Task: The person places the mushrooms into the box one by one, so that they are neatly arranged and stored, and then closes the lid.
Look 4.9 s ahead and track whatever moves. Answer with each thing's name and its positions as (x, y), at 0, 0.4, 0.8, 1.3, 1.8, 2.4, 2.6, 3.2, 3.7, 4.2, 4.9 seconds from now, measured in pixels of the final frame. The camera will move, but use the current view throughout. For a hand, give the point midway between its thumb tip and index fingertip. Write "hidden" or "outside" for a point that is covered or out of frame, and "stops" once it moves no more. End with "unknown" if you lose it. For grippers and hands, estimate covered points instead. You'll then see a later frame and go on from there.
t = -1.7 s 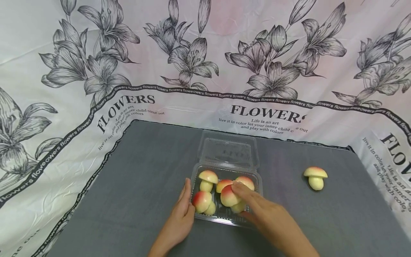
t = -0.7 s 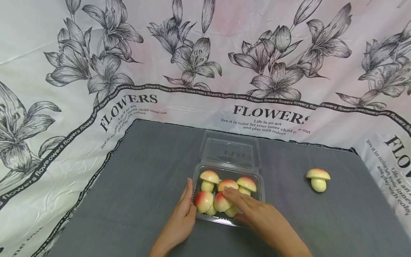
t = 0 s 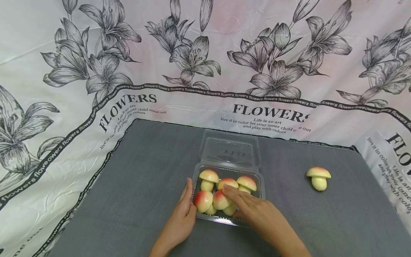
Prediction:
right hand: (232, 204) (233, 204) (234, 205) (234, 206) (236, 208) (250, 197) (258, 192) (288, 177) (311, 170) (319, 171) (322, 175)

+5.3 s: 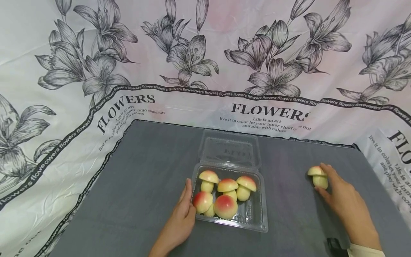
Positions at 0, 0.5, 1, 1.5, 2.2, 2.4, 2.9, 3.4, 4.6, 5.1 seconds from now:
red-capped yellow toy mushroom: (319, 176) (319, 177) (318, 176) (309, 174) (297, 180) (293, 182) (278, 189) (266, 193) (249, 201) (248, 201)
right hand: (321, 175) (322, 176) (321, 175) (314, 175) (303, 181) (298, 185) (284, 192) (273, 196) (255, 202) (253, 204)

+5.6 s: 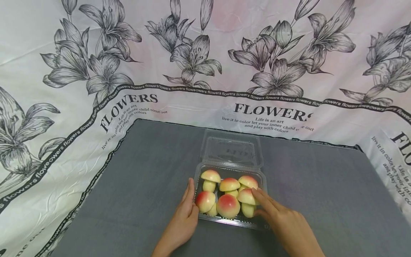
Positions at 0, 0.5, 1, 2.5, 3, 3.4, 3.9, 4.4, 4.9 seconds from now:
left hand: (198, 189) (198, 189) (199, 189) (198, 189) (198, 189) (198, 186) (192, 166) (198, 152) (203, 146)
right hand: (256, 202) (260, 203) (261, 206) (259, 211) (262, 204) (266, 196) (272, 180) (273, 161) (267, 156)

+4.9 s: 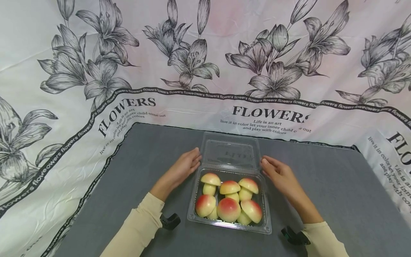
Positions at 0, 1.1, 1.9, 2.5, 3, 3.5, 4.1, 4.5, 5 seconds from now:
clear plastic box's hinged lid: (231, 153) (232, 152) (235, 141) (235, 144) (237, 149) (236, 157) (234, 175) (233, 183) (231, 191)
left hand: (202, 149) (205, 145) (204, 135) (203, 129) (201, 133) (199, 144) (198, 163) (197, 174) (195, 186)
right hand: (265, 158) (266, 150) (272, 143) (279, 145) (285, 154) (288, 168) (285, 191) (282, 201) (277, 210)

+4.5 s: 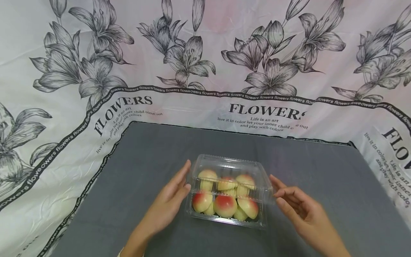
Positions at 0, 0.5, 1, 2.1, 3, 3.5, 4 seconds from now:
clear plastic box's hinged lid: (229, 181) (227, 188) (226, 192) stops
left hand: (193, 172) (191, 183) (190, 190) (193, 212) (195, 211) (193, 210) (181, 194)
right hand: (278, 198) (273, 207) (268, 212) (264, 226) (265, 224) (266, 224) (275, 213)

